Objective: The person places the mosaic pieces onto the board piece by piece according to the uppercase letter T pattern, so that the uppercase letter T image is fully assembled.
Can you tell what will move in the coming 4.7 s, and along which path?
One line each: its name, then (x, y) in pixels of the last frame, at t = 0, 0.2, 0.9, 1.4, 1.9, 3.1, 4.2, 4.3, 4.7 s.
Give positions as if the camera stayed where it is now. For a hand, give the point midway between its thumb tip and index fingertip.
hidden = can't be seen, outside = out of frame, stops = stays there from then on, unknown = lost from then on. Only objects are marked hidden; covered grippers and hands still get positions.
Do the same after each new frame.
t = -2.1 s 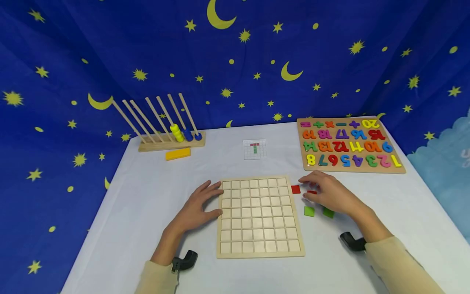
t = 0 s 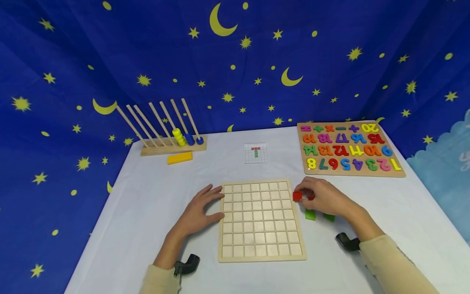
red square mosaic tile: (297, 196) (297, 196) (291, 194) (288, 194) (285, 194) (276, 194) (267, 193) stops
right hand: (296, 198) (295, 199) (290, 197) (286, 196) (283, 196) (275, 196) (265, 194) stops

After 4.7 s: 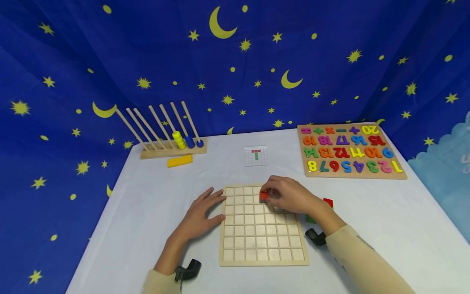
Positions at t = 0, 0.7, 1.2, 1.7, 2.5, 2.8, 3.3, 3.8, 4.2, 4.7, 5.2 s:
red square mosaic tile: (264, 196) (259, 196) (254, 194) (251, 195) (249, 198) stops
right hand: (262, 197) (257, 197) (252, 197) (248, 198) (247, 199) (247, 199) (246, 201) (247, 196) (251, 195) (261, 195) (270, 195)

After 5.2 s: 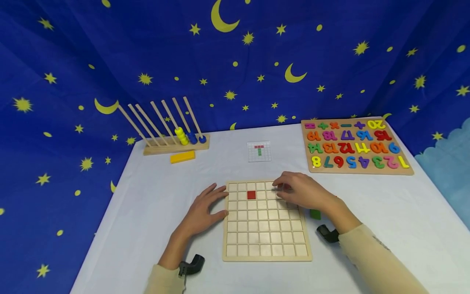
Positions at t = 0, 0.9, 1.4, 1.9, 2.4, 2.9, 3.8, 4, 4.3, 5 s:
red square mosaic tile: (320, 199) (320, 199) (320, 199) (320, 199) (318, 200) (317, 199) (313, 196) (311, 195) (309, 195) (303, 195)
right hand: (273, 192) (291, 192) (300, 196) (313, 195) (316, 200) (316, 202) (311, 198) (310, 198) (307, 197) (301, 197)

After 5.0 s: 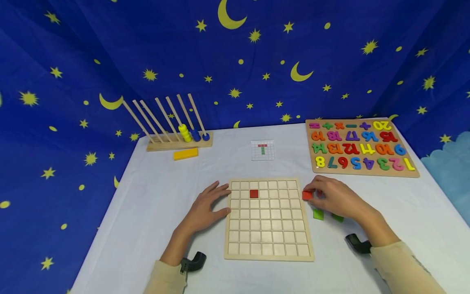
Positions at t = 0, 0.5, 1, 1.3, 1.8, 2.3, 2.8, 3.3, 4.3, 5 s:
red square mosaic tile: (307, 195) (303, 195) (300, 194) (299, 194) (297, 194) (294, 194) (292, 193) (289, 191) (280, 190) (271, 190)
right hand: (304, 198) (299, 198) (297, 197) (296, 197) (294, 197) (290, 196) (288, 196) (286, 193) (277, 192) (268, 193)

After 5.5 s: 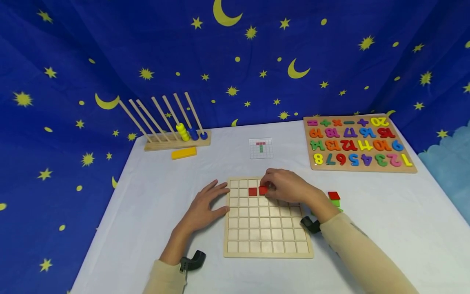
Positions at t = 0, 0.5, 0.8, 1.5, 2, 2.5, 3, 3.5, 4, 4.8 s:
right hand: (262, 192) (259, 193) (264, 191) (281, 191) (295, 194) (308, 194) (324, 193) (330, 196) stops

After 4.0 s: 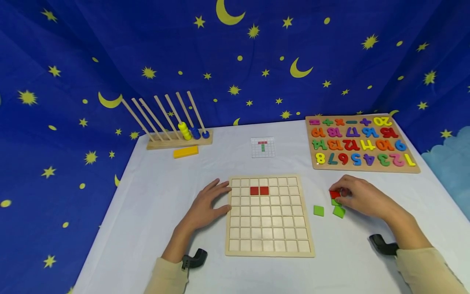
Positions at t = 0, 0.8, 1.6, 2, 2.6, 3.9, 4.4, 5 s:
red square mosaic tile: (335, 194) (335, 194) (332, 194) (329, 193) (326, 194) (314, 192) (311, 191) (308, 190)
right hand: (332, 197) (332, 196) (329, 196) (325, 196) (321, 196) (310, 195) (308, 195) (304, 194)

